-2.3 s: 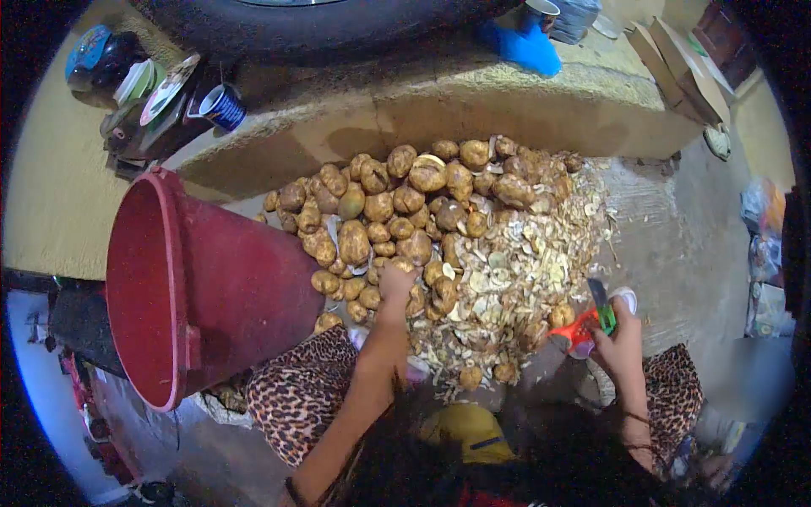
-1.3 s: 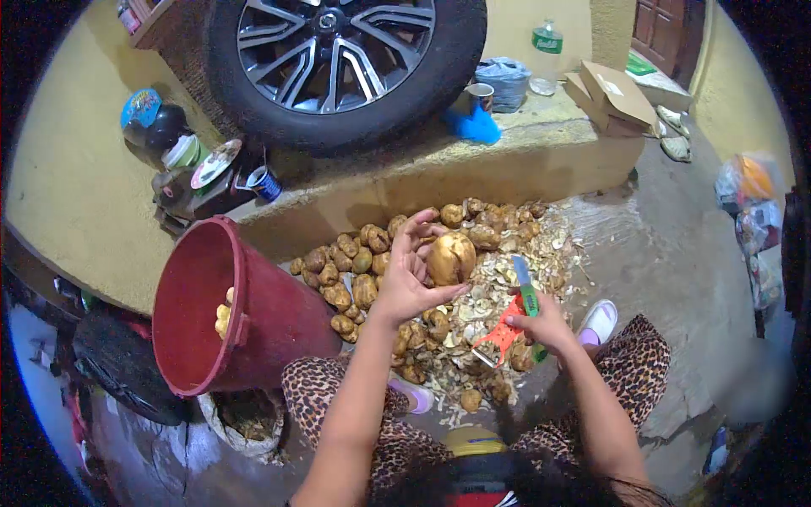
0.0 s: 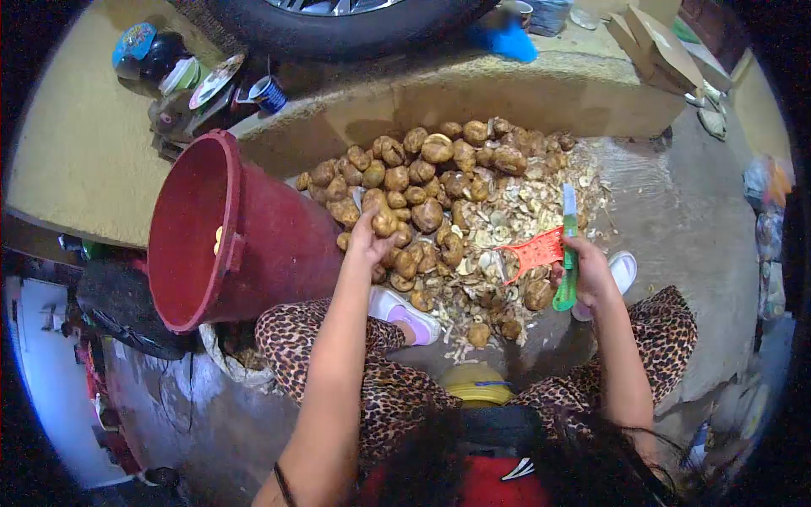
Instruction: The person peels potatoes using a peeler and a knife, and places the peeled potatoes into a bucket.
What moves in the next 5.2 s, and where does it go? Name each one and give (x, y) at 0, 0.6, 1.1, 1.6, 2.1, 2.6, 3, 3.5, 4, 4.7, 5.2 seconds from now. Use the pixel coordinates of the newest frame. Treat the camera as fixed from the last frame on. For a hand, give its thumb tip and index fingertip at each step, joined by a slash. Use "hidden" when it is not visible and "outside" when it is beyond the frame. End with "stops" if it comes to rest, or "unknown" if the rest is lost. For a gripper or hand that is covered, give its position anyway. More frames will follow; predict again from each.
orange plastic peeler: (535, 252) (507, 255) (510, 266) (508, 255) (508, 258) (540, 224) (548, 197) (539, 203) (545, 199) (549, 207) (551, 211)
green-handled knife: (569, 248) (537, 245) (536, 251) (537, 238) (544, 242) (571, 209) (573, 178) (568, 170) (546, 176) stops
large oval potato: hidden (370, 265) (373, 268) (367, 273) (411, 193) (485, 178) (509, 132) (516, 128) (515, 141) (523, 158) (525, 160)
round brown potato: (384, 223) (472, 171) (472, 171) (472, 171) (472, 171) hidden hidden hidden hidden hidden hidden
left hand: (375, 206)/(384, 209) (410, 226)/(419, 232) (386, 268)/(368, 262) (374, 266)/(366, 267) (396, 201)/(409, 180) (450, 146)/(501, 173) (486, 129)/(517, 150) (527, 172)/(519, 139) (523, 184)/(520, 155) (525, 200)/(524, 171) (522, 198)/(519, 172)
right hand: (566, 237)/(562, 242) (534, 235)/(531, 240) (534, 249)/(532, 249) (532, 236)/(528, 238) (539, 241)/(537, 240) (566, 219)/(568, 184) (565, 178)/(560, 163) (566, 169)/(551, 169) (550, 192)/(555, 176) (548, 190)/(549, 182) (552, 178)/(553, 182)

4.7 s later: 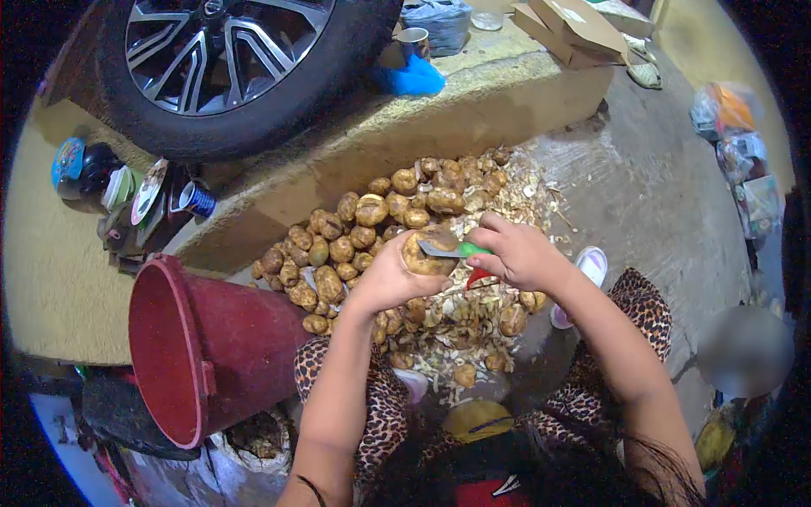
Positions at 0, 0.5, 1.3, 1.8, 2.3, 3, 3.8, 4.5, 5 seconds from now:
orange plastic peeler: (479, 275) (485, 273) (460, 294) (483, 268) (456, 292) (439, 296) (448, 272) (481, 259) (498, 223)
green-handled knife: (465, 251) (466, 240) (436, 254) (467, 210) (430, 247) (413, 248) (437, 217) (461, 204) (531, 172)
large oval potato: (430, 251) (432, 248) (416, 236) (393, 236) (408, 233) (390, 235) (375, 225) (396, 249) (385, 223)
left hand: (449, 281)/(443, 245) (447, 278)/(439, 246) (434, 258)/(410, 235) (415, 258)/(389, 228) (425, 252)/(401, 227) (403, 253)/(380, 225) (376, 230)/(382, 214) (359, 217)/(386, 212) (358, 213)/(387, 198)
right hand: (472, 261)/(474, 244) (477, 241)/(482, 237) (444, 268)/(453, 255) (478, 220)/(484, 232) (437, 264)/(443, 248) (422, 260)/(431, 254) (447, 224)/(450, 234) (469, 212)/(478, 216) (505, 203)/(507, 181)

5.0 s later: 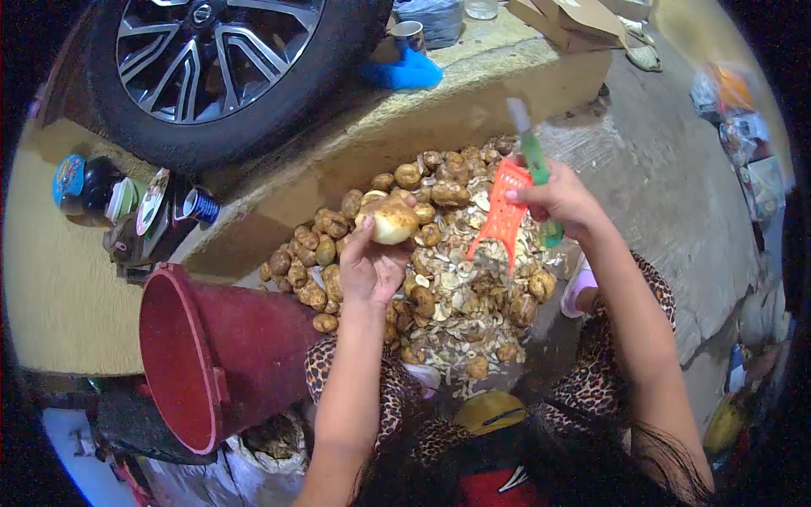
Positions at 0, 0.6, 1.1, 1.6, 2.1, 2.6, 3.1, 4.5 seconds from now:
orange plastic peeler: (503, 215) (475, 213) (504, 177) (506, 185) (502, 188) (489, 223) (494, 230) (517, 181)
green-handled knife: (533, 162) (513, 168) (533, 144) (541, 151) (538, 157) (520, 176) (517, 177) (565, 146)
large oval potato: (388, 222) (425, 241) (436, 256) (439, 255) (440, 255) (457, 255) (470, 261) (440, 248)
left hand: (360, 213)/(389, 196) (396, 212)/(427, 213) (414, 224)/(439, 229) (416, 221)/(444, 226) (419, 220)/(446, 227) (435, 215)/(462, 224) (490, 291)/(479, 238) (438, 279)/(442, 229)
right hand: (509, 195)/(510, 173) (476, 202)/(493, 193) (500, 179)/(515, 169) (508, 174)/(524, 168) (510, 179)/(524, 178) (497, 208)/(513, 199) (507, 208)/(523, 198) (532, 174)/(543, 177)

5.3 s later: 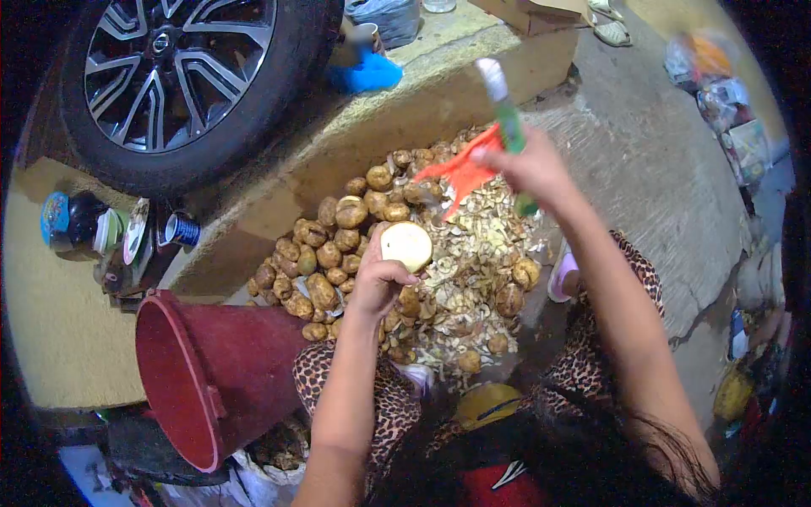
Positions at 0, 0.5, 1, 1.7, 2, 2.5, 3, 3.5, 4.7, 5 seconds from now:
orange plastic peeler: (463, 170) (462, 201) (452, 188) (462, 203) (482, 183) (495, 185) (478, 170) (434, 215) (481, 152) (436, 219)
green-handled knife: (509, 127) (495, 147) (493, 142) (497, 155) (515, 142) (522, 138) (525, 135) (467, 169) (526, 117) (474, 169)
large oval potato: (404, 247) (422, 254) (417, 251) (423, 258) (424, 258) (414, 237) (412, 227) (407, 235) (418, 245) (413, 246)
left hand: (405, 283)/(410, 230) (447, 275)/(423, 228) (438, 268)/(422, 231) (434, 276)/(421, 233) (441, 275)/(424, 233) (424, 261)/(405, 215) (383, 217)/(408, 204) (372, 215)/(407, 204) (386, 217)/(417, 217) (375, 216)/(415, 212)
right hand: (475, 158)/(495, 156) (468, 182)/(487, 173) (461, 177)/(475, 168) (472, 193)/(486, 184) (494, 170)/(511, 154) (502, 167)/(519, 150) (488, 151)/(498, 147) (438, 196)/(446, 180) (483, 144)/(505, 128) (441, 197)/(455, 175)

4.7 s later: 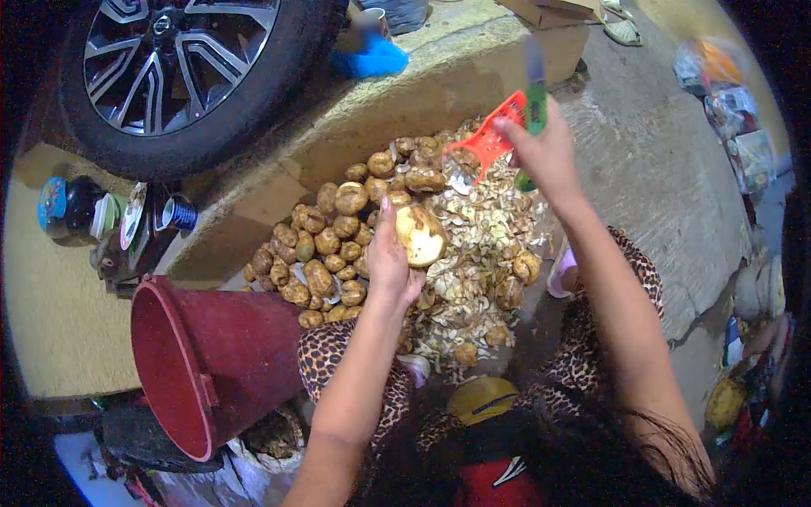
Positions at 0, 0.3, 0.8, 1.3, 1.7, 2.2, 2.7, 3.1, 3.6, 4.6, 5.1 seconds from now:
orange plastic peeler: (488, 141) (438, 208) (438, 207) (489, 154) (447, 210) (447, 206) (490, 155) (446, 201) (447, 195) (482, 146) (455, 188)
green-handled knife: (536, 106) (480, 158) (482, 159) (530, 119) (480, 163) (490, 157) (528, 116) (487, 150) (493, 148) (528, 119) (497, 143)
large oval potato: (418, 234) (413, 235) (412, 236) (409, 228) (420, 233) (417, 239) (417, 237) (423, 233) (415, 236) (418, 243) (403, 239)
right hand: (490, 132)/(513, 117) (445, 186)/(460, 163) (449, 185)/(470, 167) (497, 136)/(514, 116) (448, 193)/(466, 178) (450, 185)/(466, 177) (495, 143)/(512, 132) (454, 175)/(471, 165) (450, 183)/(466, 177) (488, 135)/(503, 137) (459, 173)/(477, 165)

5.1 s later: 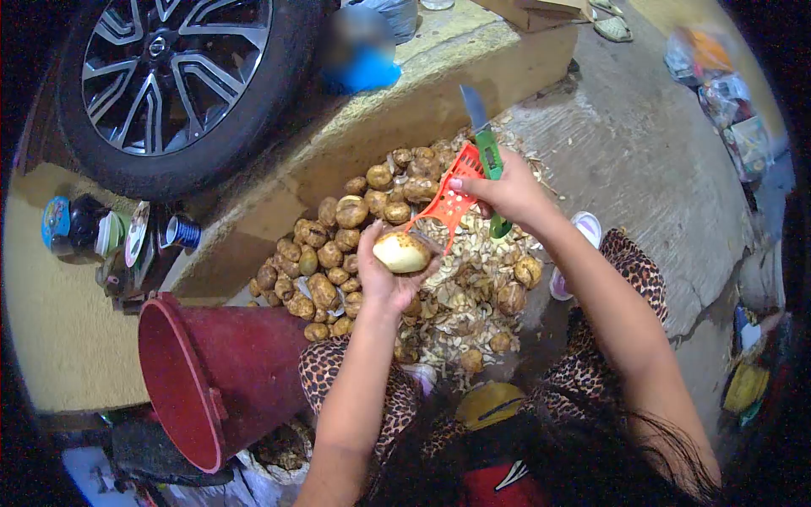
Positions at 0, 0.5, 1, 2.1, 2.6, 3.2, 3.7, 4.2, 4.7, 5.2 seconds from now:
orange plastic peeler: (450, 199) (454, 202) (425, 218) (465, 161) (441, 270) (468, 362) (450, 335) (404, 285) (412, 285) (425, 253)
green-handled knife: (488, 153) (486, 158) (461, 174) (508, 124) (477, 223) (507, 342) (492, 298) (434, 240) (437, 236) (456, 203)
large oval potato: (402, 251) (398, 239) (399, 234) (414, 256) (400, 300) (403, 375) (399, 342) (390, 287) (398, 291) (403, 290)
left hand: (374, 221)/(409, 222) (375, 213)/(400, 210) (378, 215)/(399, 211) (399, 226)/(401, 230) (389, 272)/(402, 270) (390, 359)/(401, 357) (376, 315)/(398, 317) (369, 274)/(391, 261) (376, 269)/(389, 265) (379, 264)/(386, 270)
right hand: (453, 184)/(470, 176) (456, 187)/(468, 171) (431, 203)/(445, 178) (470, 152)/(487, 139) (450, 253)/(464, 237) (478, 358)/(485, 340) (455, 333)/(466, 310) (409, 277)/(423, 243) (418, 271)/(433, 240) (431, 242)/(441, 210)

